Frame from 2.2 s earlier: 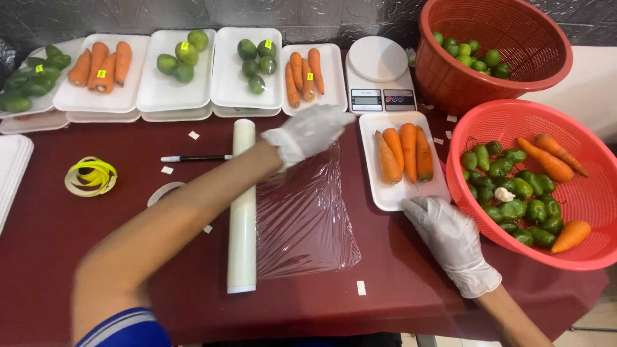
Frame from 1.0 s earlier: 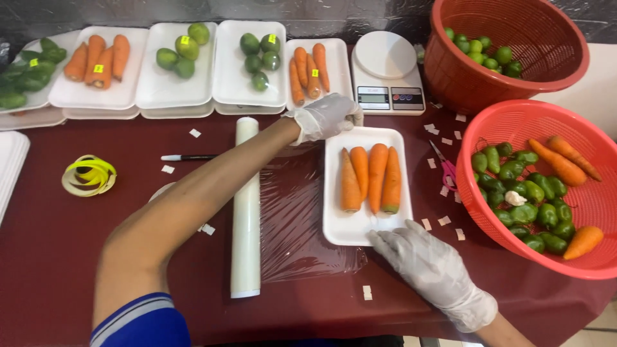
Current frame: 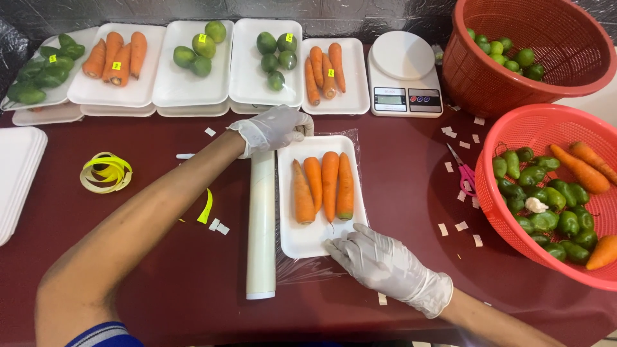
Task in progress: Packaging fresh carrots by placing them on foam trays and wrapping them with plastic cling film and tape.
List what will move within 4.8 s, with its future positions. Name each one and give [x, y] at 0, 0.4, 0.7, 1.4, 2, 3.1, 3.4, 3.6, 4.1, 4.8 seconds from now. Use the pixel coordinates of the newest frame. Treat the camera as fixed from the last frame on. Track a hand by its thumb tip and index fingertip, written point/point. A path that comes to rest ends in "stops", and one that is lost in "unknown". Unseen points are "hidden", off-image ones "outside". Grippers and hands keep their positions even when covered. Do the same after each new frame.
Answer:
left hand: [299, 137]/[303, 142] [299, 139]/[305, 144] [299, 136]/[304, 144] [302, 135]/[310, 124] [291, 135]/[296, 130] [301, 146]/[298, 140] [299, 146]/[299, 138] [299, 145]/[298, 138] [298, 145]/[296, 140] [302, 202]/[248, 184]
right hand: [334, 242]/[336, 242] [340, 242]/[326, 238] [340, 244]/[327, 240] [368, 189]/[355, 170] [347, 257]/[356, 239] [375, 173]/[362, 161] [375, 141]/[353, 129] [378, 142]/[355, 129] [365, 163]/[357, 136] [341, 197]/[340, 141]

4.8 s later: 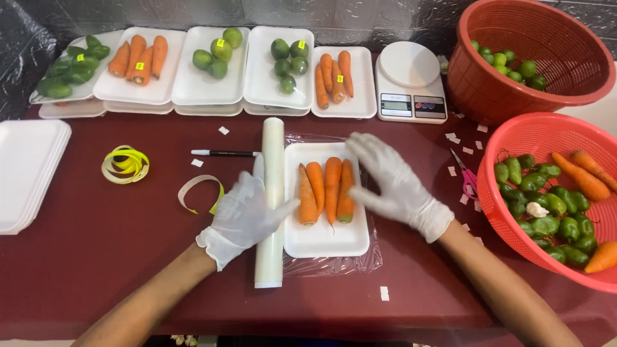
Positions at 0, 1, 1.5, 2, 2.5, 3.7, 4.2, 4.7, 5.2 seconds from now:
roll of cling film: [271, 202] [251, 196] [255, 194] [315, 193] [318, 191] [327, 196] [334, 192] [338, 193] [343, 192]
left hand: [309, 198]/[259, 181] [253, 184]/[256, 170] [284, 193]/[265, 184] [337, 190]/[313, 174] [343, 193]/[317, 174] [314, 190]/[311, 168] [318, 203]/[312, 165] [320, 201]/[318, 170] [325, 210]/[317, 175]
right hand: [347, 195]/[347, 143] [308, 221]/[295, 178] [309, 222]/[298, 181] [309, 227]/[303, 192] [344, 169]/[327, 155] [321, 184]/[338, 180] [319, 182]/[343, 183] [318, 183]/[345, 147] [317, 182]/[345, 157]

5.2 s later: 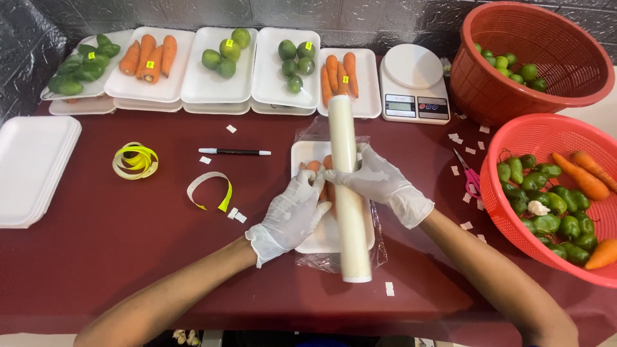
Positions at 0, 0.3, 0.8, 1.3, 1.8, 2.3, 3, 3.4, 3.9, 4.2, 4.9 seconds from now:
roll of cling film: [348, 189] [359, 187] [378, 190] [394, 197] [399, 197] [396, 197] [393, 198] stops
left hand: [331, 206]/[324, 171] [330, 207]/[322, 169] [331, 210]/[323, 171] [331, 209]/[323, 170] [331, 210]/[324, 172] [324, 146]/[309, 134] [303, 141]/[299, 136] [346, 126]/[354, 127] [370, 124]/[371, 134] [372, 132]/[373, 139] [356, 232]/[372, 225]
right hand: [325, 177]/[351, 154] [327, 166]/[355, 155] [358, 162]/[374, 159] [387, 151]/[400, 145] [382, 164]/[391, 133] [374, 171]/[378, 140] [372, 169]/[371, 164] [369, 176]/[366, 166] [373, 177]/[367, 163] [374, 176]/[367, 162] [368, 185]/[367, 168]

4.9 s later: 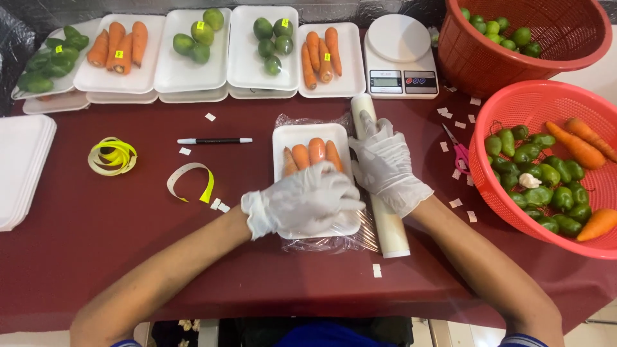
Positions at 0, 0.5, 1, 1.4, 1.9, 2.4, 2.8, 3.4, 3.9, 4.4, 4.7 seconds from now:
left hand: [340, 216]/[356, 208] [271, 233]/[286, 229] [277, 250]/[281, 247] [274, 260]/[282, 253] [327, 273]/[326, 240] [338, 264]/[328, 260] [358, 273]/[364, 242] [290, 125]/[272, 96] [292, 123]/[292, 111] [312, 127]/[311, 119] [308, 129]/[307, 122]
right hand: [354, 167]/[352, 149] [357, 164]/[352, 144] [357, 165]/[349, 143] [357, 165]/[349, 142] [359, 162]/[358, 149] [359, 162]/[358, 149] [355, 161]/[353, 143] [359, 147]/[359, 131] [331, 118]/[330, 108] [329, 119]/[330, 113] [343, 136]/[347, 120]

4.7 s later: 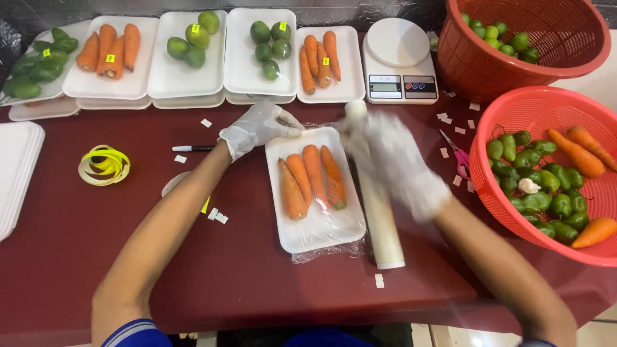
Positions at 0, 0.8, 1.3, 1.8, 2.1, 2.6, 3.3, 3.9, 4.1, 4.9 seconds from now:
white foam tray with four carrots: [314, 189] [312, 192] [311, 210] [318, 220] stops
roll of cling film: [373, 185] [377, 180] [360, 167] [300, 152] stops
pink-handled scissors: [458, 154] [458, 154] [458, 154] [458, 154] [458, 154] [458, 154] [458, 154] [458, 154] [458, 154] [411, 181]
black marker pen with white ends: [200, 148] [200, 148] [200, 148] [189, 166] [175, 182] [173, 159] stops
left hand: [306, 136]/[305, 128] [297, 139]/[302, 132] [267, 169]/[274, 156] [261, 237]/[248, 210] [251, 211]/[238, 187] [247, 170]/[228, 149] [245, 167]/[227, 147] stops
right hand: [342, 143]/[346, 128] [392, 251]/[398, 216] [404, 231]/[399, 202] [369, 154]/[360, 134] [379, 153]/[385, 131] [373, 158]/[380, 138] [370, 190]/[384, 146] [372, 202]/[385, 152] [380, 220]/[392, 161] [441, 173]/[434, 157]

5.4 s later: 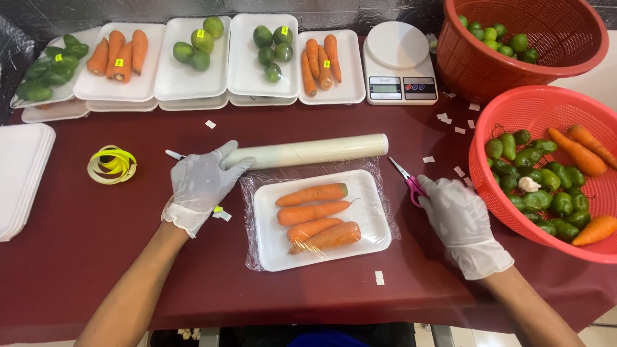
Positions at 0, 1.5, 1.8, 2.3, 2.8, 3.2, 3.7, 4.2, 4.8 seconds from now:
pink-handled scissors: [412, 182] [411, 158] [404, 155] [395, 156] [385, 155] [376, 156] [364, 157] [349, 157] [331, 157]
right hand: [421, 204]/[423, 181] [411, 151]/[407, 148] [421, 150]/[407, 146] [393, 151]/[400, 143] [385, 153]/[390, 145] [370, 155]/[380, 146] [369, 152]/[361, 146] [362, 153]/[342, 143] [348, 155]/[330, 149]

